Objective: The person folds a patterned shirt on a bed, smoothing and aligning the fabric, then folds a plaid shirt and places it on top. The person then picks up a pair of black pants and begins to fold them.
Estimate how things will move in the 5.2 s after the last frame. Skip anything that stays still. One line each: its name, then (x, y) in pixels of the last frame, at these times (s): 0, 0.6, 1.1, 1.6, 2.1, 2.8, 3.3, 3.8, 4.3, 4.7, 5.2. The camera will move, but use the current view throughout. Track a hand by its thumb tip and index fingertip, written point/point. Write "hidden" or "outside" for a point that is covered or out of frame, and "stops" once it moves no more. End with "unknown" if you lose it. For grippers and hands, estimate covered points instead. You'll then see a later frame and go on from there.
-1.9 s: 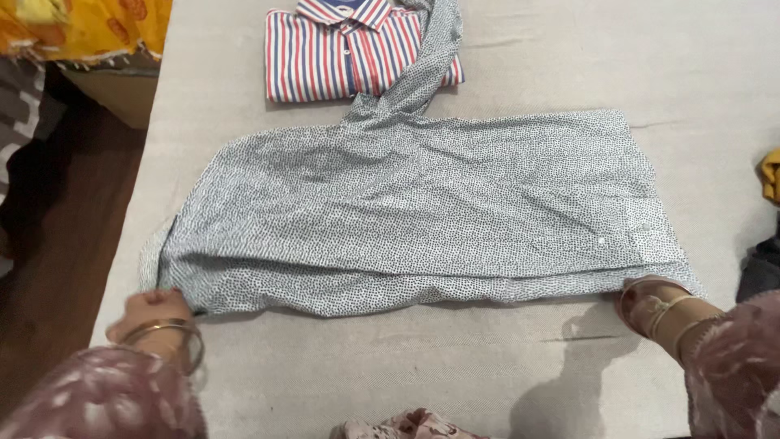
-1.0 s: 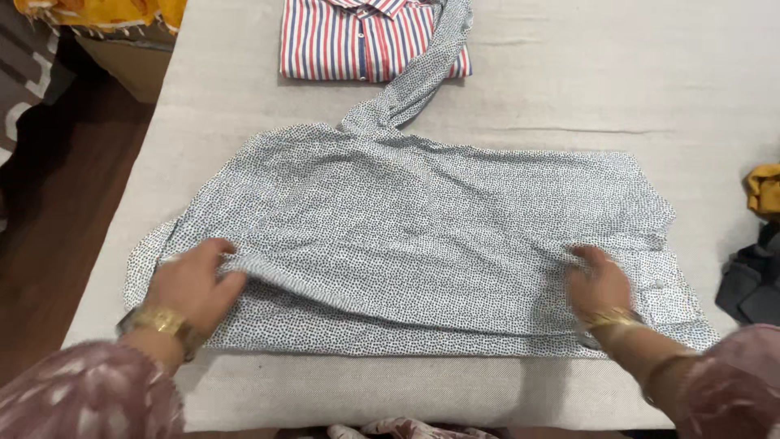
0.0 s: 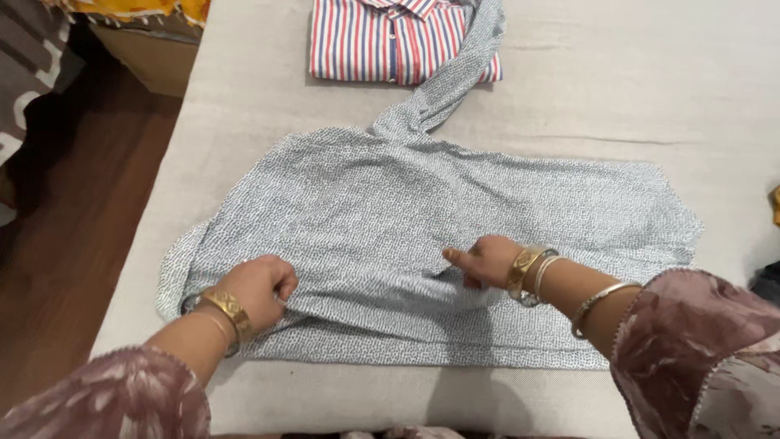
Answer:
white shirt with small dark pattern: (427, 250) (439, 260) (440, 261) (443, 256) (440, 260) (425, 242) (421, 249) (437, 246) stops
left hand: (270, 301)/(278, 300) (283, 311)/(284, 306) (272, 289)/(264, 273) (259, 261)/(251, 254) (285, 282)/(312, 262) (435, 236)/(440, 213) (403, 302)/(411, 247) (355, 287)/(360, 253) (325, 286)/(314, 251) (433, 216)/(423, 185) (413, 195)/(403, 180)
right hand: (444, 264)/(464, 284) (413, 277)/(432, 291) (419, 233)/(417, 228) (428, 211)/(425, 208) (437, 274)/(422, 244) (670, 295)/(672, 283) (692, 310)/(703, 337) (736, 297)/(750, 296) (687, 300)/(687, 275) (660, 245)/(647, 234) (583, 187)/(582, 175)

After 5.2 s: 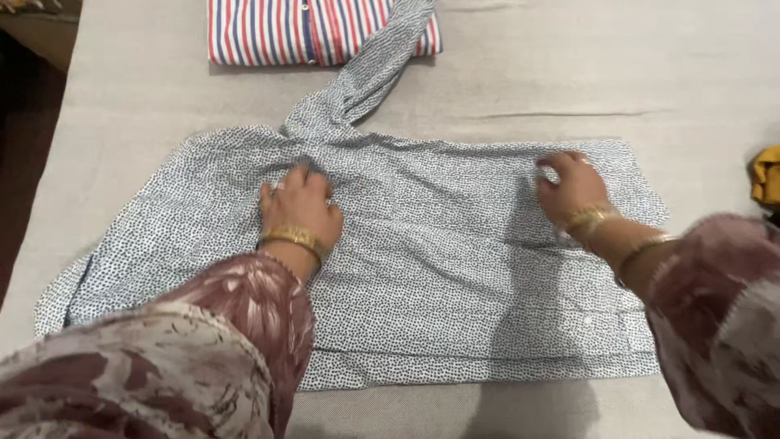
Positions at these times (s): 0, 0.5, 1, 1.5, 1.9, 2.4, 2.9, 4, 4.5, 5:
white shirt with small dark pattern: (366, 259) (368, 255) (372, 256) (374, 308) (373, 302) (377, 301) (389, 306) (376, 308) (376, 308) (406, 287)
left hand: (332, 209)/(323, 190) (294, 130)/(274, 129) (293, 119)/(271, 96) (251, 286)/(244, 262) (306, 301)/(258, 303) (312, 305)/(277, 255) (415, 300)/(420, 271) (445, 304)/(433, 245) (395, 275)/(392, 249) (421, 258)/(434, 240)
right hand: (541, 181)/(541, 165) (502, 141)/(497, 137) (517, 195)/(518, 189) (524, 305)/(513, 290) (571, 239)/(647, 237) (672, 286)/(723, 266) (632, 268)/(630, 263) (538, 268)/(544, 224) (619, 269)/(639, 231) (648, 218)/(638, 204)

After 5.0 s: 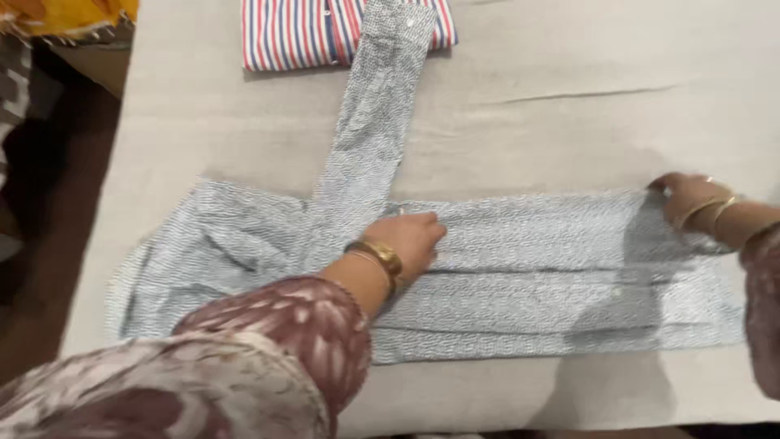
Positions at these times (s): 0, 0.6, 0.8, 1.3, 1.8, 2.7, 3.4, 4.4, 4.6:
white shirt with small dark pattern: (414, 280) (403, 284) (403, 284) (383, 284) (390, 307) (366, 306) (405, 304) (392, 297) (392, 298)
left hand: (422, 250)/(435, 232) (468, 290)/(457, 232) (470, 292)/(461, 235) (410, 229)/(415, 218) (227, 283)/(247, 253) (233, 293)/(245, 282) (249, 237)/(248, 236) (214, 209)/(221, 204) (206, 231)/(224, 200)
right hand: (663, 203)/(653, 189) (616, 186)/(645, 150) (563, 233)/(573, 192) (529, 237)/(539, 208) (429, 193)/(441, 201) (378, 239)/(370, 229) (570, 264)/(586, 240) (425, 213)/(431, 208) (432, 217)/(438, 214)

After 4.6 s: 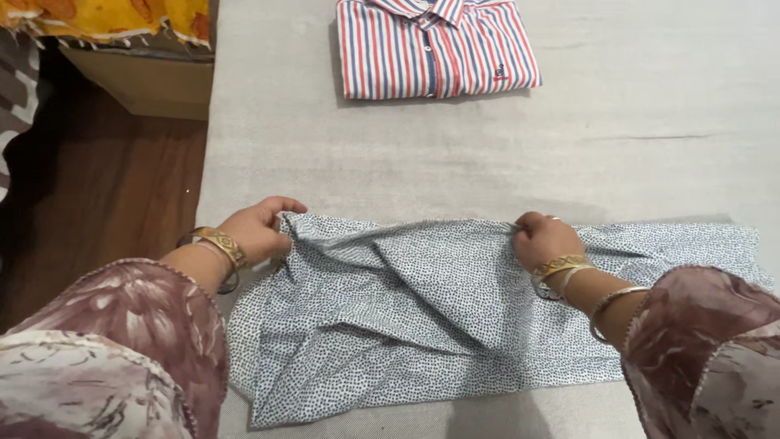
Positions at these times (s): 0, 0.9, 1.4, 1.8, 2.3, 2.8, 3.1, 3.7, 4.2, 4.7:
white shirt with small dark pattern: (494, 311) (497, 315) (529, 315) (490, 307) (524, 308) (520, 314) (536, 316) (517, 315) (505, 311) (505, 310)
left hand: (289, 243)/(302, 211) (330, 260)/(344, 235) (424, 283)/(422, 246) (424, 261)/(429, 247) (399, 317)/(405, 321) (382, 360)/(386, 357) (394, 342)/(393, 344) (403, 272)/(382, 273) (388, 255)/(355, 250) (320, 222)/(306, 208)
right hand: (520, 231)/(519, 229) (545, 251)/(544, 244) (657, 256)/(665, 249) (629, 298)/(624, 278) (620, 298)/(591, 275) (580, 292)/(587, 274) (682, 267)/(690, 262) (694, 252)/(713, 247) (599, 293)/(600, 268) (524, 245)/(515, 230)

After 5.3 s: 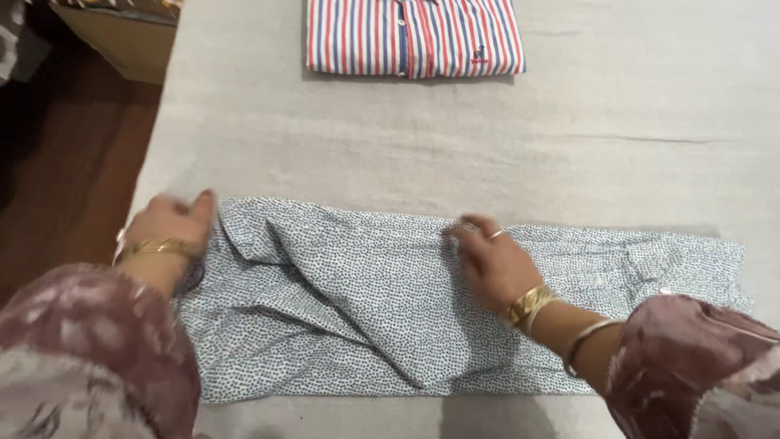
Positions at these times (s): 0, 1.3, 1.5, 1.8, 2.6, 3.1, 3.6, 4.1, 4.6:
white shirt with small dark pattern: (457, 305) (705, 300) (766, 274) (745, 325) (697, 326) (692, 319) (597, 340) (633, 337) (633, 326)
left hand: (215, 200)/(188, 215) outside outside outside (571, 415)/(545, 358) (507, 369)/(501, 328) (489, 432)/(480, 399) (524, 275)/(508, 238) (535, 271)/(515, 254)
right hand: (467, 254)/(454, 233) outside/(709, 216) outside/(777, 227) outside outside outside (740, 375)/(742, 363) (749, 244)/(745, 232) (700, 234)/(701, 211)

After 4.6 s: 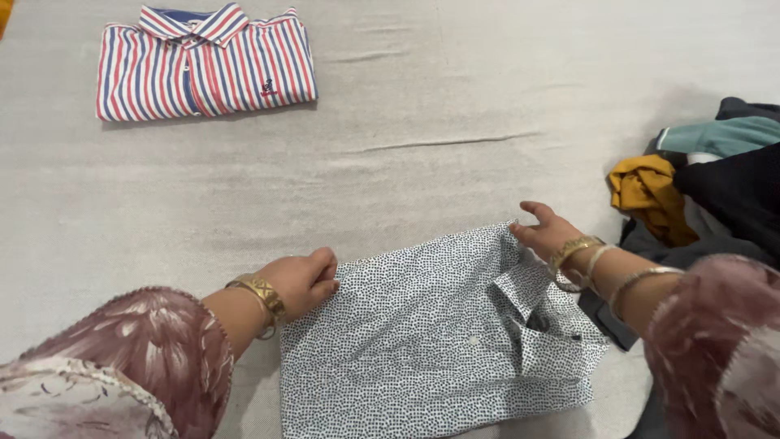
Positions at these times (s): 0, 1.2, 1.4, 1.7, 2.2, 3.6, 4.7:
white shirt with small dark pattern: (427, 335) (427, 336) (422, 345) (402, 347) (373, 360) (349, 379) (298, 256)
left hand: (336, 292)/(325, 275) (313, 283)/(298, 281) (308, 286)/(293, 291) (302, 285)/(291, 292) (274, 310)/(268, 310) (330, 293)/(313, 301) (201, 319)/(224, 297)
right hand: (509, 234)/(520, 211) (518, 224)/(524, 214) (547, 272)/(556, 260) (550, 354)/(568, 364) (439, 391)/(431, 411) (399, 381)/(387, 383) (393, 319)/(388, 299)

